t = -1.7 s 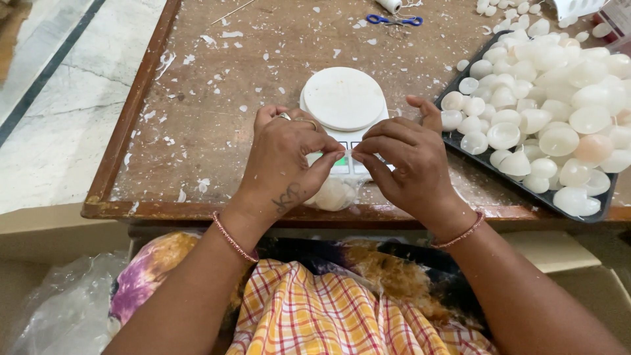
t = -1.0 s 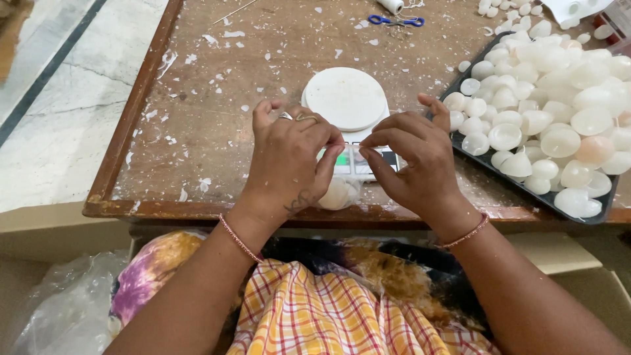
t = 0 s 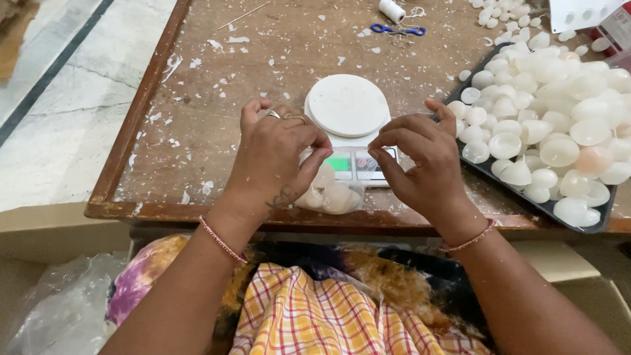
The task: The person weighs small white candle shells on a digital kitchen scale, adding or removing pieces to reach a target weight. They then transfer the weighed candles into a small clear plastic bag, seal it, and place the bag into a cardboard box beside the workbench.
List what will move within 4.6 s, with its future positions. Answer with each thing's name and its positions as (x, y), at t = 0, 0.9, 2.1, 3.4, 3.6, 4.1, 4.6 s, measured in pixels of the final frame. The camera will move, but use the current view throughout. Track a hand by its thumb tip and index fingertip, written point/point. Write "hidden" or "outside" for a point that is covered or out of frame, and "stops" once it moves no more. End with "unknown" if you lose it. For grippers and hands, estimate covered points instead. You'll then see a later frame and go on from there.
clear zip bag of candle shells: (333, 187) (344, 193) (331, 189) (344, 189) (343, 189) (349, 192) (349, 192)
left hand: (326, 152)/(321, 152) (352, 161)/(348, 154) (329, 156)/(322, 155) (330, 160)/(323, 157) (333, 159)/(327, 158) (342, 162)/(339, 160) (345, 162)/(340, 161)
right hand: (374, 150)/(381, 148) (363, 155)/(370, 156) (362, 152)/(372, 153) (361, 157)/(370, 157) (354, 160)/(364, 159) (355, 161)/(364, 161) (354, 161)/(364, 164)

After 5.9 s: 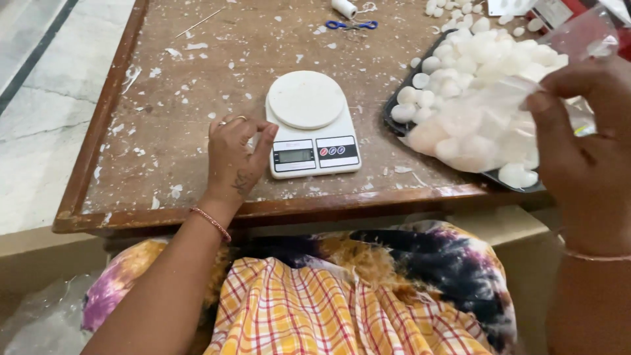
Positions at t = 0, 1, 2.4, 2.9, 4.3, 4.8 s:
clear zip bag of candle shells: (475, 130) (625, 236) (505, 307) hidden hidden hidden
small clear plastic zip bag: hidden hidden hidden hidden (258, 110) (294, 144)
left hand: (277, 128)/(271, 133) (559, 254)/(535, 178) (224, 140)/(217, 106) (53, 307)/(46, 305) (209, 86)/(197, 83) (277, 142)/(270, 127)
right hand: (519, 92)/(528, 98) outside (506, 260)/(502, 256) (399, 206)/(414, 208) (308, 136)/(303, 140) (303, 148)/(302, 148)

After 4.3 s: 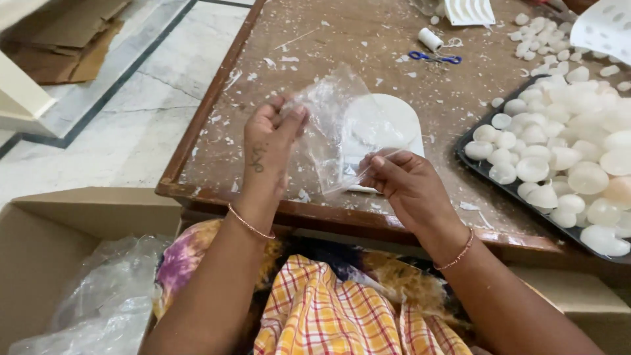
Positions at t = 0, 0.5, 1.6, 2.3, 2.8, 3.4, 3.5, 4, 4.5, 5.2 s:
small clear plastic zip bag: (340, 128) (369, 164) (283, 127) (288, 122) (289, 120) (293, 116) stops
purple-tinted candle shell: (478, 150) (478, 150) (466, 110) (386, 121) stops
peach-tinted candle shell: (485, 134) (485, 134) (485, 134) (485, 134) (487, 125) (407, 108) stops
white candle shell: hidden hidden hidden hidden hidden hidden hidden hidden (628, 76) (395, 92)
left hand: (303, 102)/(293, 97) (356, 161)/(352, 146) (310, 130)/(309, 133) (313, 133)/(310, 136) (313, 135)/(310, 137) (313, 137)/(310, 140) (313, 139)/(311, 141) stops
right hand: (381, 158)/(376, 161) (374, 169)/(372, 168) (462, 116)/(475, 108) (402, 128)/(409, 104) (486, 136)/(492, 116) (408, 123)/(419, 97) (409, 121)/(416, 98) (610, 110)/outside (606, 99)/(623, 84) (394, 100)/(392, 83)

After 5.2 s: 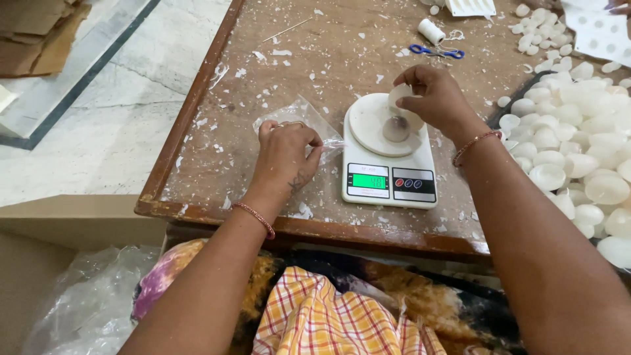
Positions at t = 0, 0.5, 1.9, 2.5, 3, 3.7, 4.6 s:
white candle shell: hidden hidden (551, 175) (525, 105) (422, 96) (375, 116) (377, 113)
right hand: (398, 105)/(397, 87) (475, 99)/(475, 87) (567, 170)/(564, 166) (534, 107)/(519, 93) (424, 99)/(425, 74) (368, 126)/(380, 117) (560, 120)/(568, 126)

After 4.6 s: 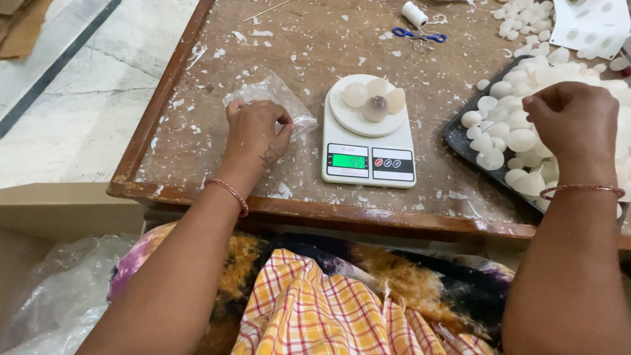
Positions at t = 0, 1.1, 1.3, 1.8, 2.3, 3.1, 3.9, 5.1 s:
small clear plastic zip bag: (271, 99) (265, 97) (267, 94) (267, 96) (267, 97) (259, 92) (257, 93) (308, 145)
small white candle shell: (471, 119) (469, 118) (471, 114) (440, 87) (346, 115) (353, 113) stops
left hand: (289, 125)/(287, 127) (286, 124)/(284, 126) (287, 124)/(285, 126) (286, 124)/(284, 125) (287, 124)/(284, 125) (282, 121)/(281, 121) (270, 107)/(270, 109) (305, 111)/(302, 109)
right hand: (530, 101)/(537, 108) (471, 120)/(470, 109) (474, 115)/(469, 107) (444, 93)/(442, 70) (352, 116)/(343, 108) (580, 53)/(586, 37) (501, 68)/(501, 60) (326, 149)/(332, 121)

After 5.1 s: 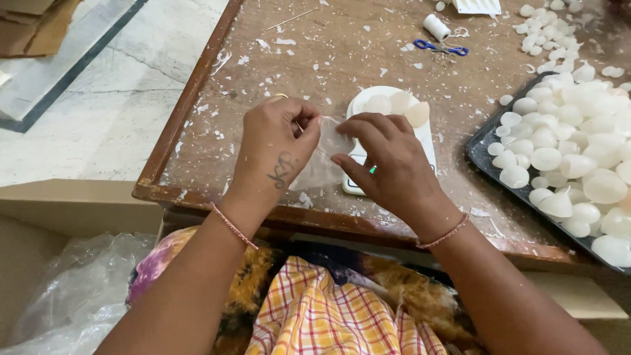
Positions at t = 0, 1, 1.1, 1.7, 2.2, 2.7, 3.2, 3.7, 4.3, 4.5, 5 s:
small clear plastic zip bag: (321, 153) (340, 149) (336, 152) (349, 140) (340, 140) (336, 132) (332, 148) (329, 147) (334, 152) (330, 153) (323, 143)
peach-tinted candle shell: (418, 113) (401, 96) (356, 131) hidden hidden hidden hidden hidden hidden hidden hidden
white candle shell: (378, 106) (378, 106) (378, 106) (378, 106) (378, 106) (378, 106) (378, 106) (382, 104) (385, 102) (350, 128) hidden
small white candle shell: (366, 121) (366, 121) (365, 122) (356, 127) (346, 133) hidden hidden hidden hidden hidden hidden
left hand: (319, 119)/(316, 117) (323, 153)/(335, 124) (320, 156)/(338, 121) (324, 156)/(345, 119) (332, 156)/(346, 112) (317, 142)/(335, 102) (314, 149)/(339, 113) (313, 149)/(336, 109) (314, 153)/(345, 116) (315, 150)/(341, 113) (308, 126)/(330, 108)
right hand: (339, 158)/(346, 130) (393, 115)/(414, 80) (359, 147)/(371, 111) (375, 137)/(370, 114) (355, 146)/(360, 133) (422, 97)/(423, 89) (402, 109)/(403, 84) (347, 149)/(338, 130) (380, 115)/(379, 91) (353, 149)/(366, 118) (349, 162)/(363, 156)

